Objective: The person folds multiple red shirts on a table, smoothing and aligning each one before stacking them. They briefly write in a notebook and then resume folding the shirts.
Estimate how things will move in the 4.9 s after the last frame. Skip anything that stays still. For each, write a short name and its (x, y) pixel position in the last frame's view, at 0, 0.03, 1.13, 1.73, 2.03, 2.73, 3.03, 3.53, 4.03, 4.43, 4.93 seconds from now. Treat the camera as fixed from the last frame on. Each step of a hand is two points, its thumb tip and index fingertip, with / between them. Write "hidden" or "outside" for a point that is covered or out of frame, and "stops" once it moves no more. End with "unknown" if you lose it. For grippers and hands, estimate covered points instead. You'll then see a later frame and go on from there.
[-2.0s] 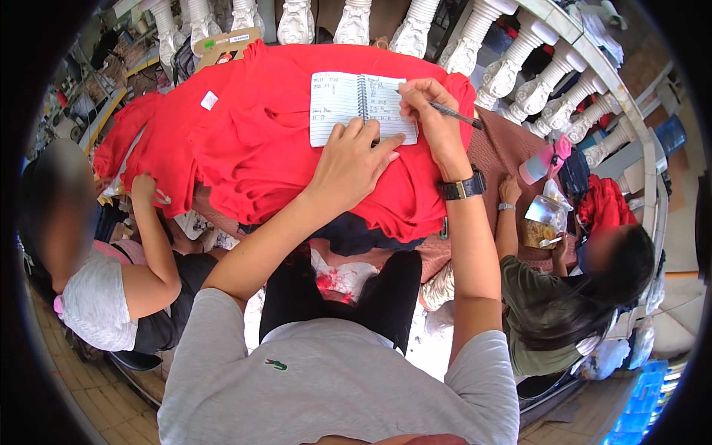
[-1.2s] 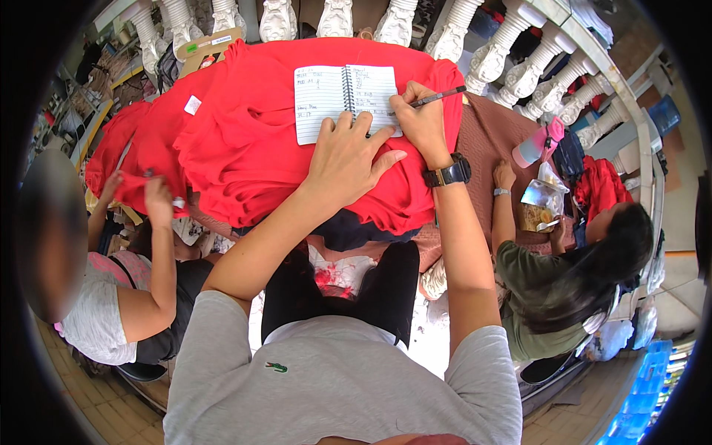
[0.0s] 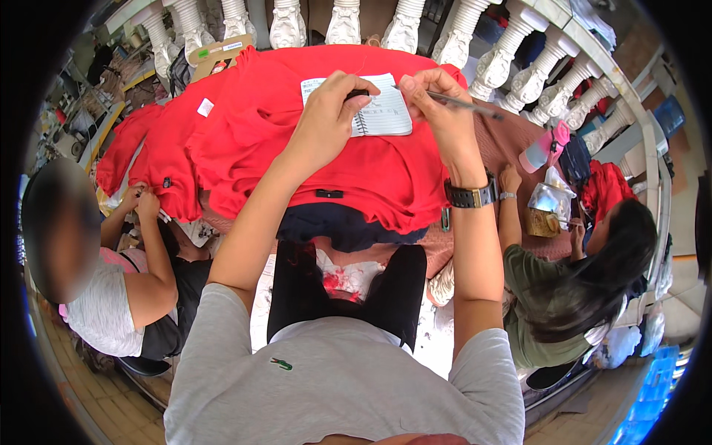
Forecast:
black pen: (447, 100) (441, 103) (405, 79) (364, 104) (371, 100) (371, 103) hidden hidden hidden hidden hidden
pink spiral notebook: (365, 109) (365, 109) (365, 109) (354, 104) (356, 104) (360, 104) (370, 96) (475, 40) (426, 71) (408, 92) (413, 74)
left hand: (365, 99)/(371, 90) (365, 97)/(369, 89) (331, 72)/(300, 61) (346, 99)/(318, 72) (345, 97)/(319, 74) (351, 94)/(334, 80) (352, 75)/(332, 67) (281, 105)/(284, 91) (349, 156)/(341, 130) (346, 171)/(340, 148) (345, 158)/(340, 135)
right hand: (405, 76)/(411, 86) (413, 75)/(408, 86) (389, 84)/(395, 76) (379, 114)/(361, 97) (373, 114)/(377, 96) (374, 104)/(401, 90) (368, 82)/(391, 83) (475, 44)/(478, 39) (428, 74)/(434, 68) (408, 99)/(415, 94) (415, 72)/(415, 81)

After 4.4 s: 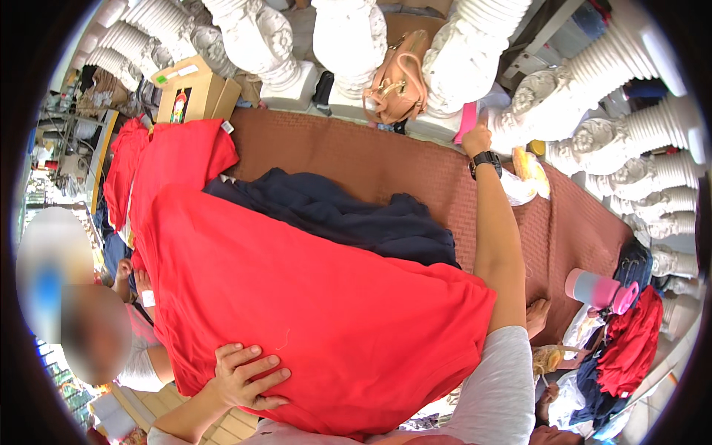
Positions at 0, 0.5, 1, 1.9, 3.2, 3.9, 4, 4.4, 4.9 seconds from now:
stack of red shirts: (317, 317) (317, 317) (305, 354) (264, 379) (280, 347) (263, 386) (256, 394) (261, 386) (294, 324)
left hand: (289, 400)/(285, 374) (287, 391)/(285, 364) (372, 344)/(390, 285) (247, 372)/(243, 364) (191, 391)/(185, 378) (144, 378)/(143, 381) (133, 375)/(133, 378) (125, 362)/(131, 364) (239, 198)/(235, 189)
right hand: (465, 134)/(477, 125) (473, 145)/(472, 148) (464, 321)/(481, 298) (409, 343)/(440, 330) (475, 339)/(522, 330) (425, 402)/(441, 394) (442, 415)/(453, 406) outside/(427, 434) (465, 305)/(515, 287)

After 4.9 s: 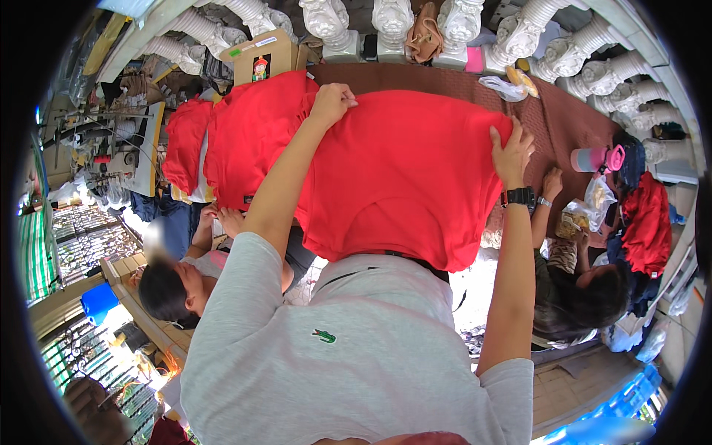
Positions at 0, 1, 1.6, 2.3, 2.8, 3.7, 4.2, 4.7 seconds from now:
stack of red shirts: (400, 172) (396, 174) (399, 178) (378, 183) (403, 152) (414, 131) (404, 147) (397, 145)
left hand: (354, 101)/(350, 97) (329, 116)/(332, 92) (342, 126)/(347, 105) (311, 130)/(307, 121) (201, 171)/(174, 160) (178, 131)/(175, 118) (314, 78)/(327, 94) (304, 111)/(308, 126)
right hand: (495, 128)/(517, 117) (496, 139)/(505, 126) (486, 170)/(500, 148) (467, 204)/(485, 188) (568, 197)/(594, 173) (599, 171)/(611, 159) (493, 80)/(488, 87) (507, 104)/(496, 100)

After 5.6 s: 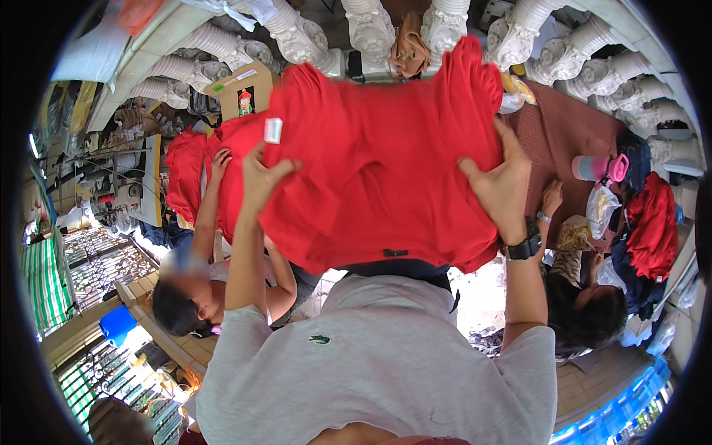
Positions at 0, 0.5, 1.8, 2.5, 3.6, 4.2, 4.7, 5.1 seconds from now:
stack of red shirts: (380, 167) (375, 71) (389, 95) stops
black plastic case: (355, 65) hidden hidden hidden hidden hidden (330, 132) (378, 209)
left hand: (292, 159)/(286, 145) (289, 92)/(285, 82) (344, 136)/(339, 112) (357, 57)/(348, 50) (353, 49)/(348, 47) (340, 58)/(336, 46) (316, 141)/(320, 128) (366, 203)/(367, 196)
right hand: (469, 158)/(497, 123) (450, 78)/(478, 61) (425, 137)/(417, 132) (412, 90)/(415, 75) (415, 104)/(421, 93) (416, 104)/(421, 93) (418, 108)/(421, 94) (420, 225)/(426, 188)

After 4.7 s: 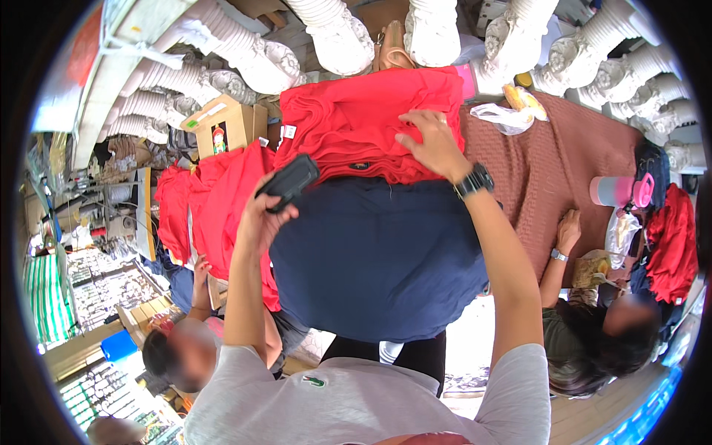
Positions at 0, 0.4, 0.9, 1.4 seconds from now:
black plastic case: (288, 182) (350, 274) (369, 269) (378, 344)
left hand: (274, 193)/(281, 176) (336, 270)/(338, 259) (365, 294)/(347, 257) (368, 352)/(355, 335)
right hand: (401, 140)/(404, 122) (401, 298)/(405, 256) (400, 284)/(413, 253) (399, 344)/(397, 336)

